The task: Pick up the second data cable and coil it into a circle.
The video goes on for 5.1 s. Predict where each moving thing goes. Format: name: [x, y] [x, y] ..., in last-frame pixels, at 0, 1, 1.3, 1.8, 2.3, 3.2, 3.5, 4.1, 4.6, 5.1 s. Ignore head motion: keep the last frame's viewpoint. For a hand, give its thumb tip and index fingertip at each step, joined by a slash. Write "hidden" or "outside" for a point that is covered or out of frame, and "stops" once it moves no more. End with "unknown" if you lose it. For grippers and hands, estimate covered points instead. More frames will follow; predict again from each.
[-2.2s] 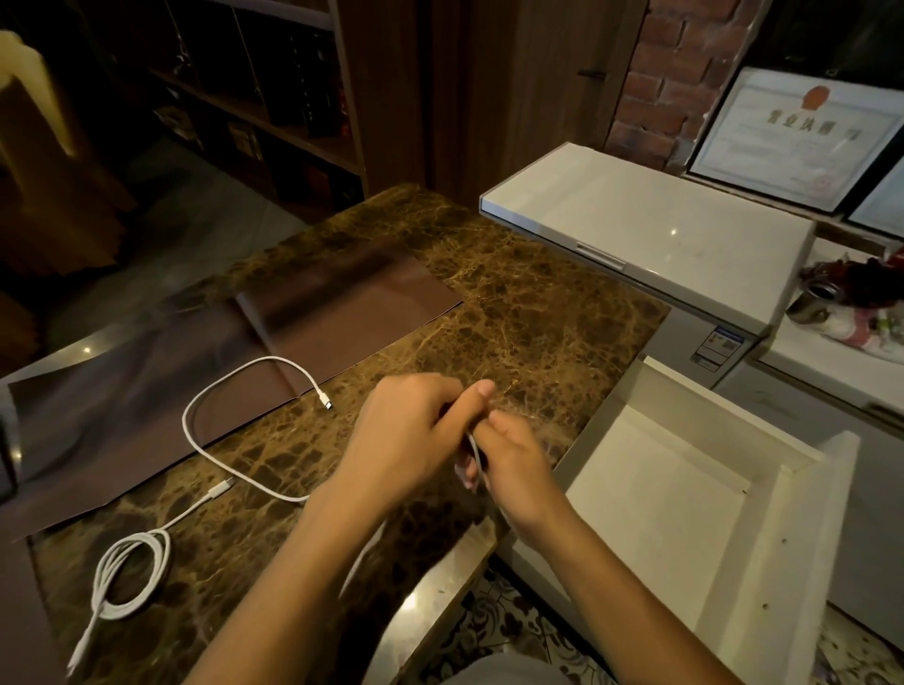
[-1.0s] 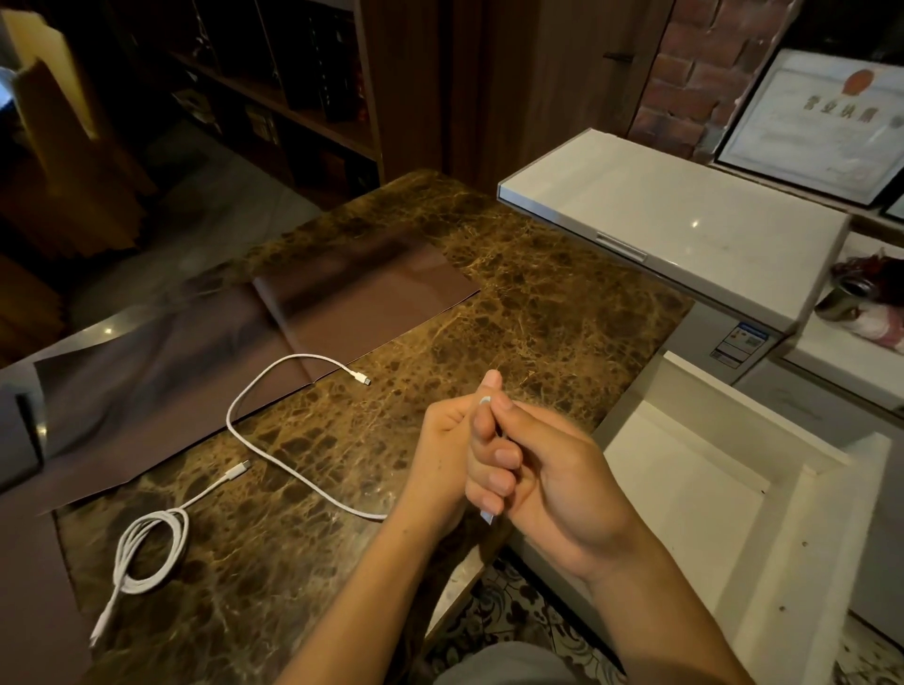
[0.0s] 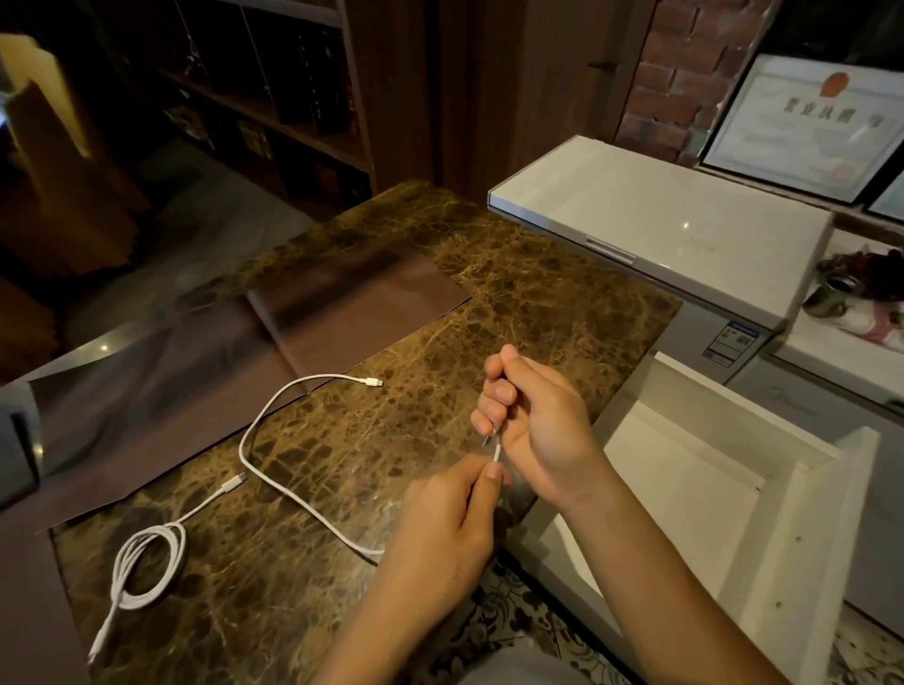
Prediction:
white data cable: [497, 443] [479, 455] [466, 459] [456, 504] [466, 418] [495, 395] [502, 390] [516, 391] [490, 418] [463, 441]
left hand: [501, 462]/[516, 489] [489, 393]/[471, 457] [490, 371]/[449, 428] [497, 386]/[429, 422] [487, 348]/[466, 426] [484, 402]/[501, 456] [503, 413]/[520, 453] [512, 394]/[491, 457] [512, 344]/[493, 409] [508, 322]/[434, 377]
right hand: [501, 350]/[487, 375] [464, 401]/[453, 446] [454, 423]/[448, 455] [433, 442]/[408, 483] [458, 423]/[442, 468] [493, 313]/[476, 343] [500, 315]/[482, 346] [504, 336]/[483, 372] [484, 375]/[471, 416] [459, 398]/[428, 450]

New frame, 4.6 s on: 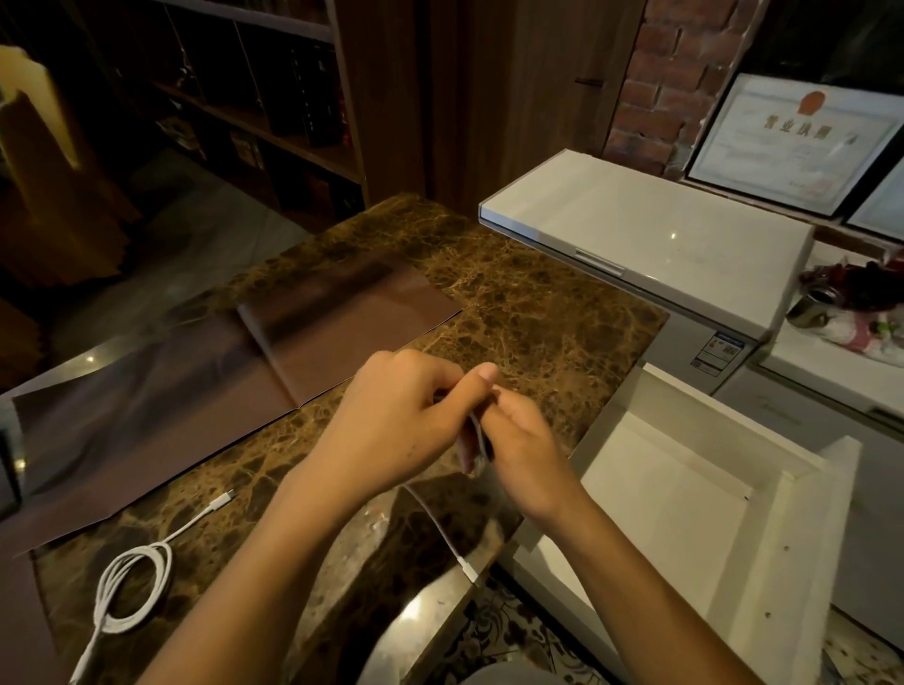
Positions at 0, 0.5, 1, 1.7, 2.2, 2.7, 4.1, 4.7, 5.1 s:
white data cable: [479, 435] [451, 459] [460, 412] [496, 376] [497, 394] [472, 409] [465, 423] [508, 386] [480, 433]
left hand: [499, 362]/[481, 426] [496, 340]/[423, 396] [499, 330]/[431, 400] [490, 422]/[486, 465] [495, 434]/[498, 497] [473, 432]/[455, 499] [472, 372]/[457, 443] [473, 408]/[502, 444] [451, 429]/[464, 459]
right hand: [473, 391]/[460, 433] [448, 415]/[418, 467] [445, 421]/[430, 474] [485, 332]/[467, 376] [485, 329]/[464, 371] [455, 381]/[438, 421] [455, 410]/[445, 474] [530, 344]/[542, 426] [507, 379]/[488, 433]

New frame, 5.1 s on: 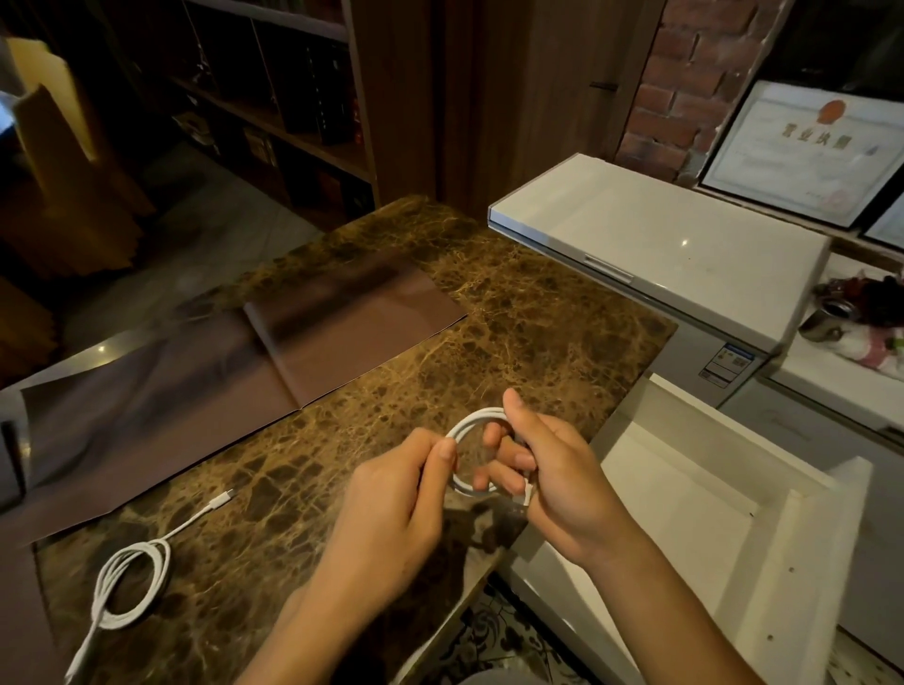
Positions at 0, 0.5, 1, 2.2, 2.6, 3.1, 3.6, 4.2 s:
white data cable: [480, 445] [460, 461] [462, 467] [469, 462] [441, 467] [452, 459] [439, 457] [453, 479]
left hand: [451, 440]/[462, 471] [455, 477]/[478, 468] [455, 463]/[463, 437] [383, 509]/[406, 457] [440, 440]/[449, 390] [432, 448]/[443, 411] [424, 449]/[432, 417] [440, 466]/[455, 433]
right hand: [509, 391]/[488, 445] [484, 398]/[488, 452] [481, 411]/[466, 461] [475, 394]/[486, 446] [448, 392]/[442, 445] [471, 412]/[450, 447] [449, 476]/[444, 464] [456, 458]/[437, 426]

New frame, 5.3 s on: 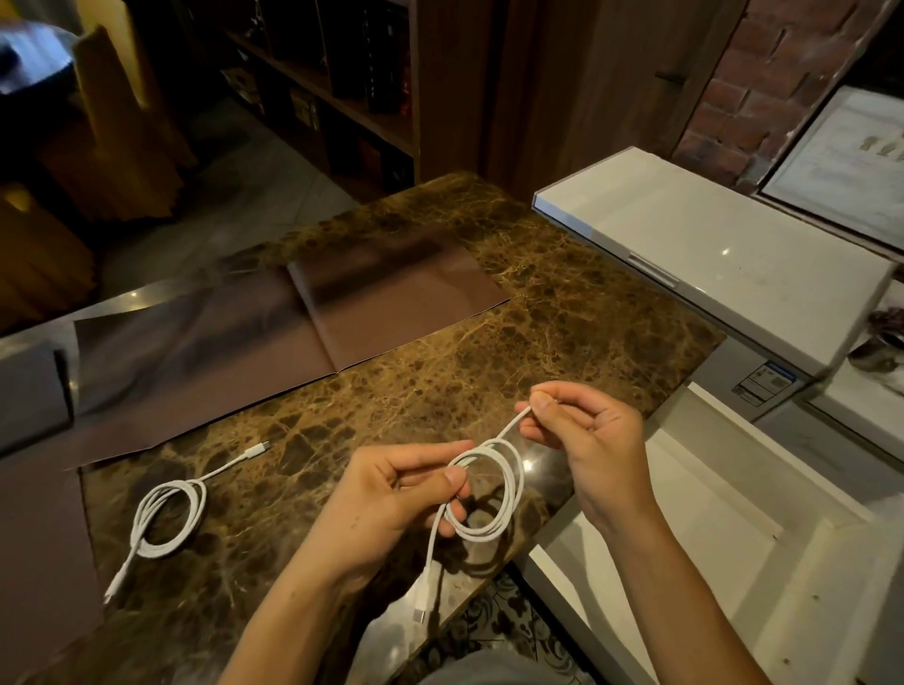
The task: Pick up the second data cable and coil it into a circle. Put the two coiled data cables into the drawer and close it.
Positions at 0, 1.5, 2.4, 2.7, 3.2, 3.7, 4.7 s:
white data cable: [483, 490] [18, 543] [114, 512] [313, 506] [773, 572] [888, 553] [718, 488]
white data cable: [168, 518] [83, 537] [141, 519] [275, 499] [598, 534] [774, 558] [652, 496]
left hand: [459, 479]/[470, 447] [118, 495]/[132, 475] [183, 480]/[187, 480] [292, 459]/[293, 460] [532, 481]/[531, 485] [670, 508]/[659, 521] [584, 486]/[573, 493]
right hand: [536, 400]/[533, 389] [215, 491]/[221, 463] [297, 474]/[298, 451] [415, 467]/[416, 445] [673, 517]/[675, 496] [764, 529]/[764, 516] [668, 506]/[663, 513]

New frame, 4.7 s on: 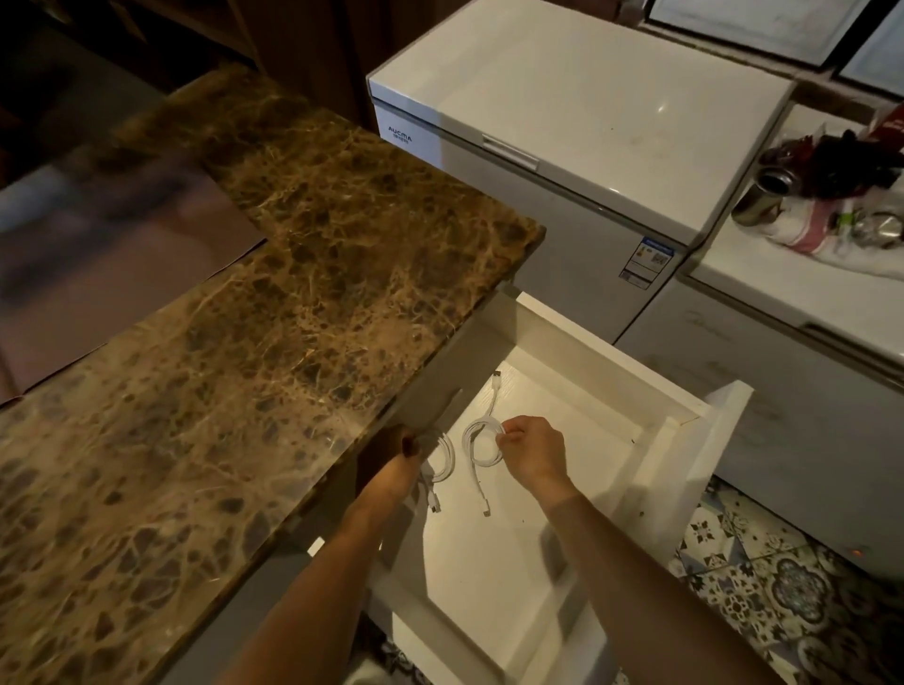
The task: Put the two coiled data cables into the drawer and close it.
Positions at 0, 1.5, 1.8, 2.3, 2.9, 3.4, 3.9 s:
white data cable: [483, 442] outside stops
white data cable: [435, 456] outside stops
white drawer with black handle: [530, 487] [530, 487] [530, 487] [517, 499] [496, 467] [486, 460] [475, 450]
left hand: [416, 437]/[412, 445] outside outside outside outside outside outside/[416, 670]
right hand: [507, 439]/[498, 450] outside outside outside outside/[508, 646] [446, 677]/[467, 605] [415, 643]/[450, 563]

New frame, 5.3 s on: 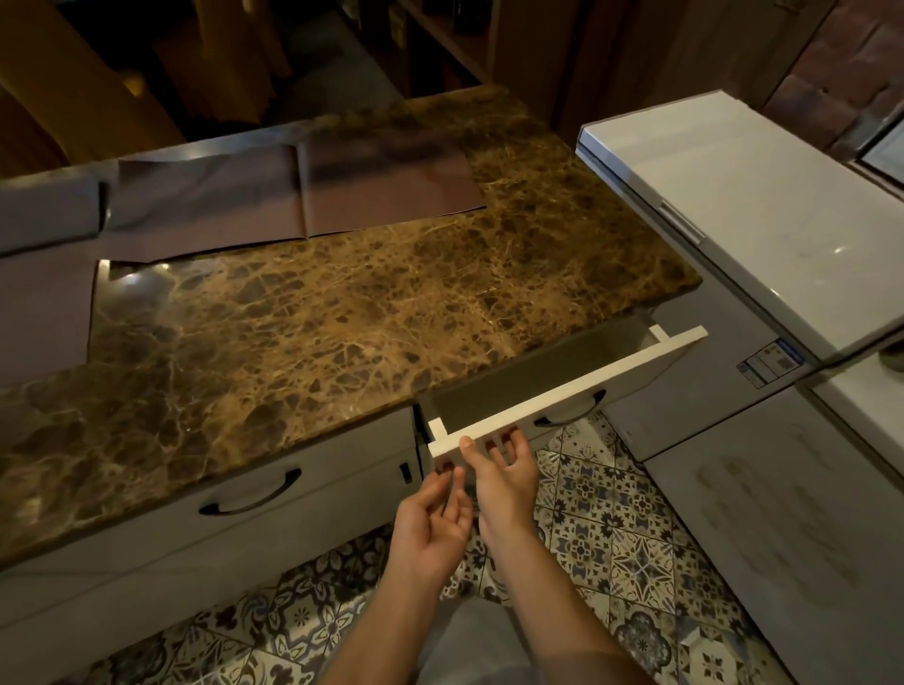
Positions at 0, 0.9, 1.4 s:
white drawer with black handle: [554, 395] [526, 364] [535, 362]
left hand: [453, 485]/[452, 470] [437, 444]/[432, 423] [461, 408]/[478, 403]
right hand: [463, 445]/[506, 424] [490, 377]/[485, 381] [512, 384]/[513, 378]

